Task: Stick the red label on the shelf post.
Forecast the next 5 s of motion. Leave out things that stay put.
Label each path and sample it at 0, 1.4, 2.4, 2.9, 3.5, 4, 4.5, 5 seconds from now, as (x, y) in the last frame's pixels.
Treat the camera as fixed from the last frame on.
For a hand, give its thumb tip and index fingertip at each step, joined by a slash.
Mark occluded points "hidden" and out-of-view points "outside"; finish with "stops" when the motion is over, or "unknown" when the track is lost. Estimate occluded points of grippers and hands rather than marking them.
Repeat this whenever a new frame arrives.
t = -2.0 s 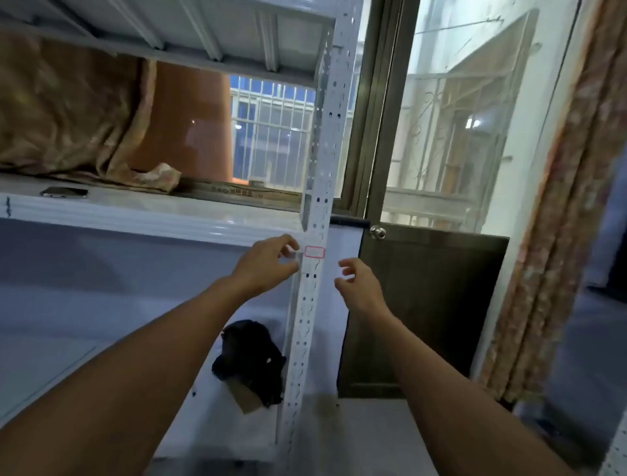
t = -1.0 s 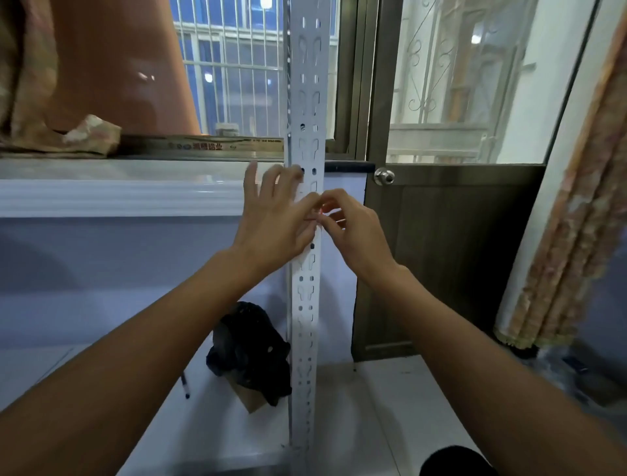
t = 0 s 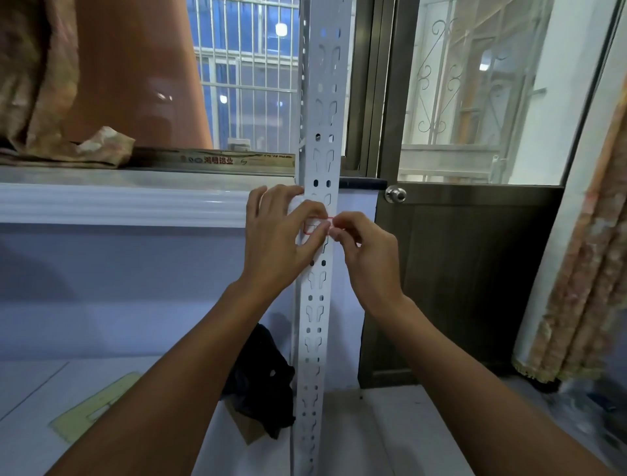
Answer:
right hand: (335, 226)/(333, 223) (330, 221)/(333, 225) (335, 226)/(330, 223) (334, 223)/(333, 223) (330, 215)/(338, 226) (329, 226)/(340, 227) (333, 223)/(331, 219) (362, 223)/(364, 222)

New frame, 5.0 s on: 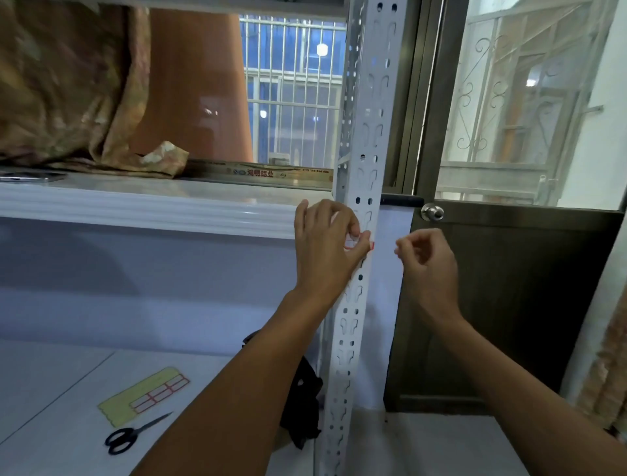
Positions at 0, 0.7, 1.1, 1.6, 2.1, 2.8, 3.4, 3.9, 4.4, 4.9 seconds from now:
left hand: (368, 230)/(354, 231) (363, 231)/(353, 233) (361, 235)/(351, 237) (363, 238)/(350, 240) (365, 238)/(353, 239) (365, 235)/(353, 241) stops
right hand: (401, 241)/(403, 240) (365, 249)/(373, 238) (365, 252)/(368, 251) (370, 247)/(371, 243) (373, 244)/(372, 248) (376, 254)/(369, 244) (366, 250)/(366, 245) (370, 251)/(370, 246) (372, 243)/(376, 235) (370, 248)/(373, 251)

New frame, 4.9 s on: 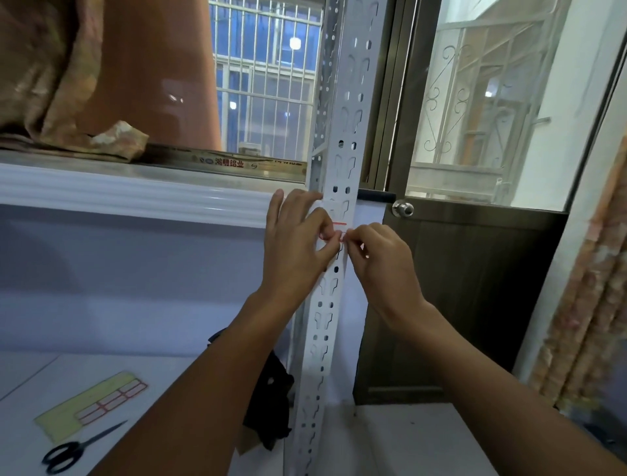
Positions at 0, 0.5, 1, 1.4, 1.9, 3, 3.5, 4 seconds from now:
right hand: (347, 239)/(349, 242) (343, 239)/(353, 242) (356, 251)/(357, 233) (350, 238)/(349, 233) (356, 244)/(349, 238) (351, 232)/(351, 242) (368, 251)/(377, 257) (362, 254)/(358, 242)

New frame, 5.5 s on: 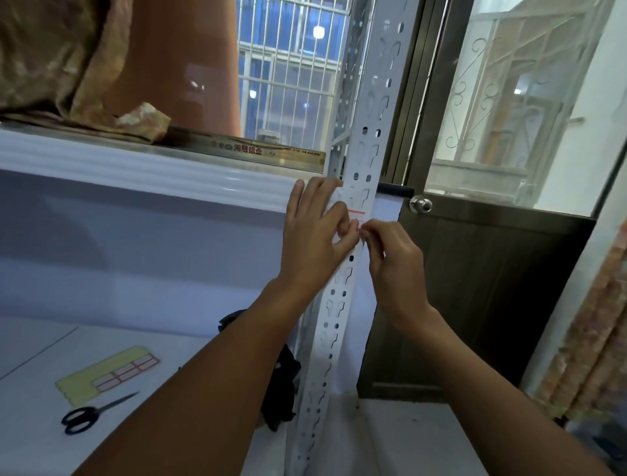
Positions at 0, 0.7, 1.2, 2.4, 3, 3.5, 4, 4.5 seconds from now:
left hand: (353, 218)/(338, 227) (346, 224)/(339, 231) (354, 221)/(341, 231) (351, 233)/(341, 236) (360, 222)/(343, 232) (356, 225)/(343, 234) (360, 219)/(347, 233) (360, 220)/(348, 232)
right hand: (365, 233)/(363, 227) (365, 227)/(365, 220) (361, 247)/(366, 241) (367, 242)/(366, 229) (362, 240)/(365, 228) (364, 238)/(367, 212) (375, 253)/(370, 222) (363, 248)/(365, 233)

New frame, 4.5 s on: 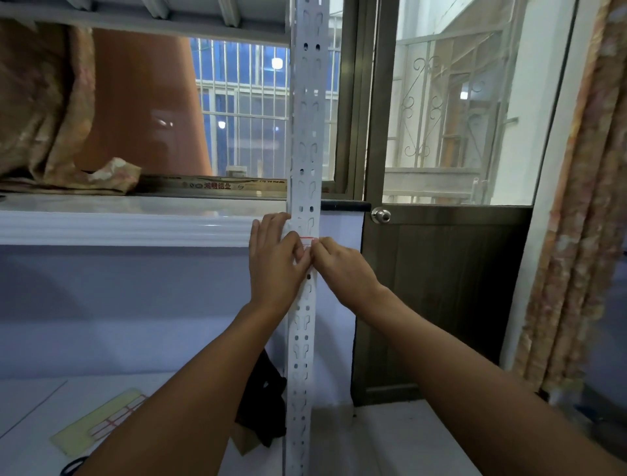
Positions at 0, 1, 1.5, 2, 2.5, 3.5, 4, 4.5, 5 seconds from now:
left hand: (309, 245)/(298, 257) (306, 247)/(293, 259) (308, 246)/(294, 256) (306, 244)/(293, 256) (306, 248)/(291, 259) (301, 245)/(298, 238) (301, 240)/(294, 238) (299, 237)/(294, 238) (299, 238)/(289, 245)
right hand: (317, 267)/(317, 254) (316, 250)/(318, 257) (325, 259)/(318, 252) (315, 245)/(321, 260) (331, 277)/(336, 295) (319, 251)/(313, 245) (310, 246)/(312, 247) (313, 243)/(316, 247) (319, 249)/(325, 250)

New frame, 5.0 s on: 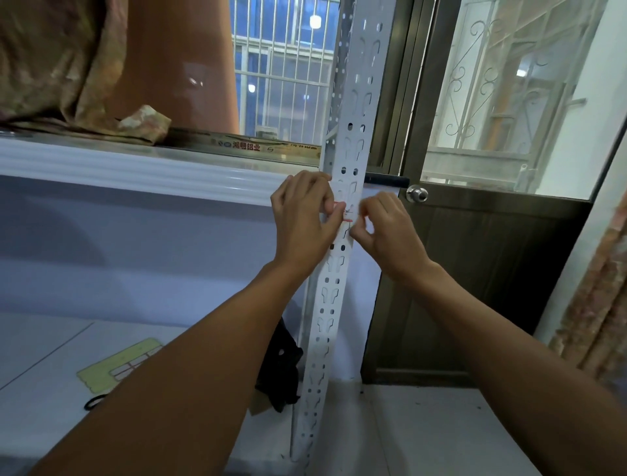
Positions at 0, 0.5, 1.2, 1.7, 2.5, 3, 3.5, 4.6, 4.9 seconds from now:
left hand: (339, 202)/(328, 209) (335, 208)/(328, 210) (332, 209)/(325, 211) (331, 208)/(325, 215) (331, 208)/(327, 215) (332, 209)/(325, 214) (332, 210)/(326, 215) (329, 209)/(326, 214) (327, 211)/(326, 216)
right hand: (358, 219)/(365, 220) (349, 217)/(349, 207) (366, 222)/(390, 235) (348, 209)/(356, 214) (349, 204)/(352, 213) (362, 213)/(371, 221) (353, 223)/(354, 224) (342, 217)/(340, 206) (343, 210)/(342, 204)

